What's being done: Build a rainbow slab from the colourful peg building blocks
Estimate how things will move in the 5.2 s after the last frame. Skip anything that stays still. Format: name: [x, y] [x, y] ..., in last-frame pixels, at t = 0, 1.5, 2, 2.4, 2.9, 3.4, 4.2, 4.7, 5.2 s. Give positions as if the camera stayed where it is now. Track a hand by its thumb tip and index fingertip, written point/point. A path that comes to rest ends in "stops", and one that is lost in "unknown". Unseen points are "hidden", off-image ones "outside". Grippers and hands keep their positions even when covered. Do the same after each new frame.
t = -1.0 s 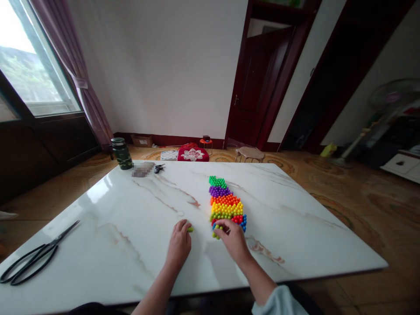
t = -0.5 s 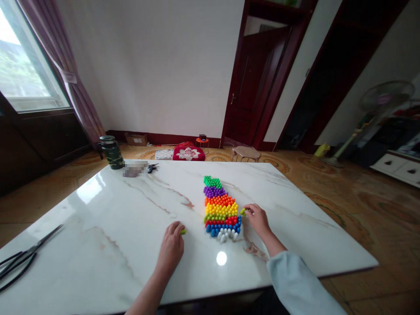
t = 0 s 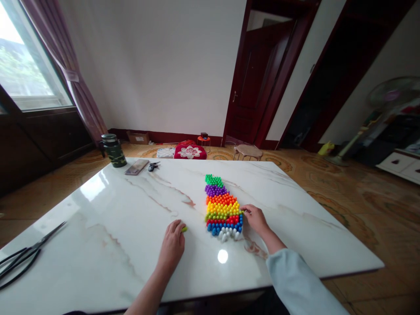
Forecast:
lime green peg block: [184, 228] [197, 242] [233, 211] [229, 213] [229, 217] [231, 214] hidden hidden hidden
left hand: [181, 233]/[186, 227] [189, 237]/[191, 237] [188, 237]/[192, 237] [188, 237]/[192, 237] [189, 236]/[191, 237] [188, 237]/[192, 237] [188, 236]/[191, 236] [188, 236]/[191, 237] [188, 233]/[189, 229]
right hand: [247, 213]/[240, 210] [203, 239]/[201, 237] [234, 211]/[232, 209] [231, 213]/[228, 212] [231, 217]/[229, 214] [232, 214]/[231, 213] [256, 218]/[258, 213] [249, 216]/[248, 210] [257, 221]/[257, 213]

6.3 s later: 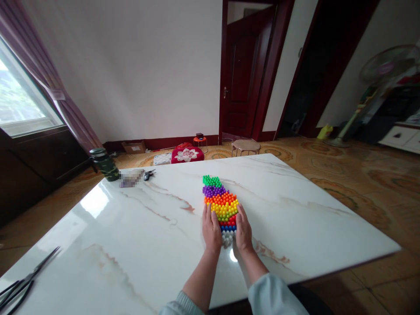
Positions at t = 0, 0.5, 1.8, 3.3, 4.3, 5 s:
left hand: [212, 213]/[208, 204] [192, 238]/[193, 224] [206, 189]/[204, 184] [207, 174]/[211, 172] [199, 214]/[197, 205] [179, 239]/[172, 221]
right hand: [240, 215]/[240, 205] [260, 219]/[256, 211] [241, 187]/[233, 182] [221, 175]/[216, 173] [245, 201]/[238, 196] [243, 213]/[242, 205]

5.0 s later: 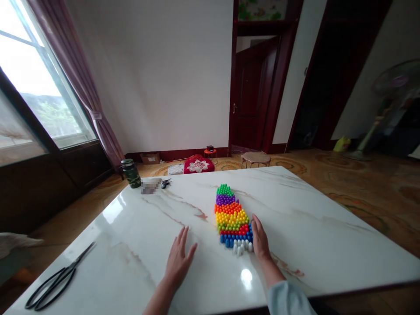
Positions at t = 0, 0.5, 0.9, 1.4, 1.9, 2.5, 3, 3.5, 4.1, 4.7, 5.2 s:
colourful peg building blocks: [232, 220] [211, 214] [207, 214] [200, 219] [196, 223] [194, 219] [191, 218] [186, 221] [178, 222] [172, 238] [167, 230]
left hand: [194, 243]/[187, 226] [211, 251]/[201, 223] [200, 237]/[191, 221] [192, 231]/[184, 217] [186, 226]/[181, 217] [194, 248]/[185, 225] [181, 239]/[185, 223] [181, 244]/[179, 230] [172, 224]/[161, 210] [158, 212]/[156, 203] [172, 295]/[170, 248]
right hand: [254, 221]/[253, 214] [208, 221]/[210, 211] [223, 199]/[222, 197] [213, 183]/[215, 184] [186, 212]/[188, 207] [198, 241]/[203, 220] [188, 236]/[182, 223] unknown

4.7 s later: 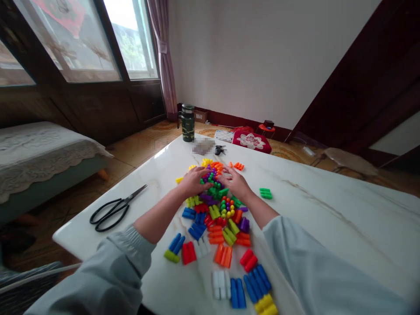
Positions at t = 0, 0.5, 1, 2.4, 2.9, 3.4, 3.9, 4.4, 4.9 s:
colourful peg building blocks: [215, 214] [211, 203] [205, 193] [199, 206] [199, 206] [199, 206] [194, 205] [202, 210] [202, 209]
left hand: [213, 184]/[211, 171] [224, 314]/[230, 249] [218, 241]/[222, 216] [244, 169]/[240, 157] [232, 151]/[233, 145] [234, 171]/[240, 172] [206, 175]/[200, 165] [234, 191]/[232, 183] [225, 170]/[218, 164]
right hand: [219, 174]/[223, 164] [231, 278]/[251, 244] [255, 189]/[262, 184] [280, 201]/[268, 200] [273, 202]/[265, 203] [274, 200]/[263, 204] [257, 205]/[258, 194] [247, 214]/[246, 197] [254, 206]/[258, 189]

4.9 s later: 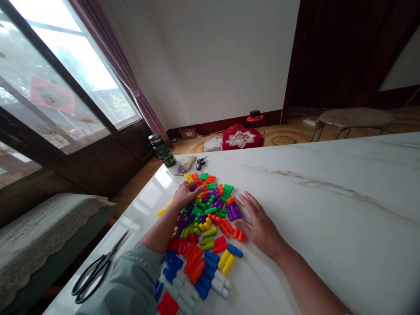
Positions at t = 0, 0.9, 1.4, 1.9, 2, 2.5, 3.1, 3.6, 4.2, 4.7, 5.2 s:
colourful peg building blocks: [202, 233] [225, 238] [223, 244] [227, 242] [234, 241] [239, 246] [238, 240] [240, 245] [239, 245] [241, 250] [241, 249]
left hand: [203, 186]/[199, 181] [234, 177]/[234, 177] [158, 229]/[164, 217] [198, 274]/[188, 247] [213, 266]/[201, 240] [171, 226]/[167, 214] [176, 200]/[173, 193] [203, 211]/[208, 200] [204, 181]/[202, 176] [238, 207]/[237, 194] [235, 251]/[233, 219]
right hand: [236, 220]/[239, 196] [258, 201]/[265, 186] [259, 202]/[262, 188] [259, 200]/[262, 189] [259, 200]/[262, 188] [261, 200]/[261, 190] [261, 201]/[260, 191] [262, 200]/[260, 192] [261, 201]/[260, 192] [248, 213]/[252, 191] [253, 217]/[246, 206]

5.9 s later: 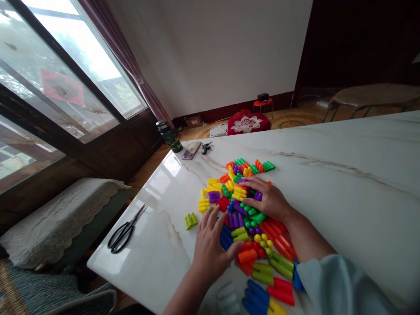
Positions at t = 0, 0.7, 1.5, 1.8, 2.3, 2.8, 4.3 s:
left hand: [240, 243]/[229, 211] [234, 182]/[241, 165] [237, 182]/[240, 175] [238, 216]/[234, 188] [238, 209]/[236, 185] [230, 211]/[228, 190] [246, 310]/[250, 260]
right hand: [244, 198]/[241, 185] [251, 195]/[248, 195] [245, 196]/[243, 188] [248, 195]/[244, 189] [249, 194]/[243, 184] [248, 193]/[242, 186] outside/[250, 282]

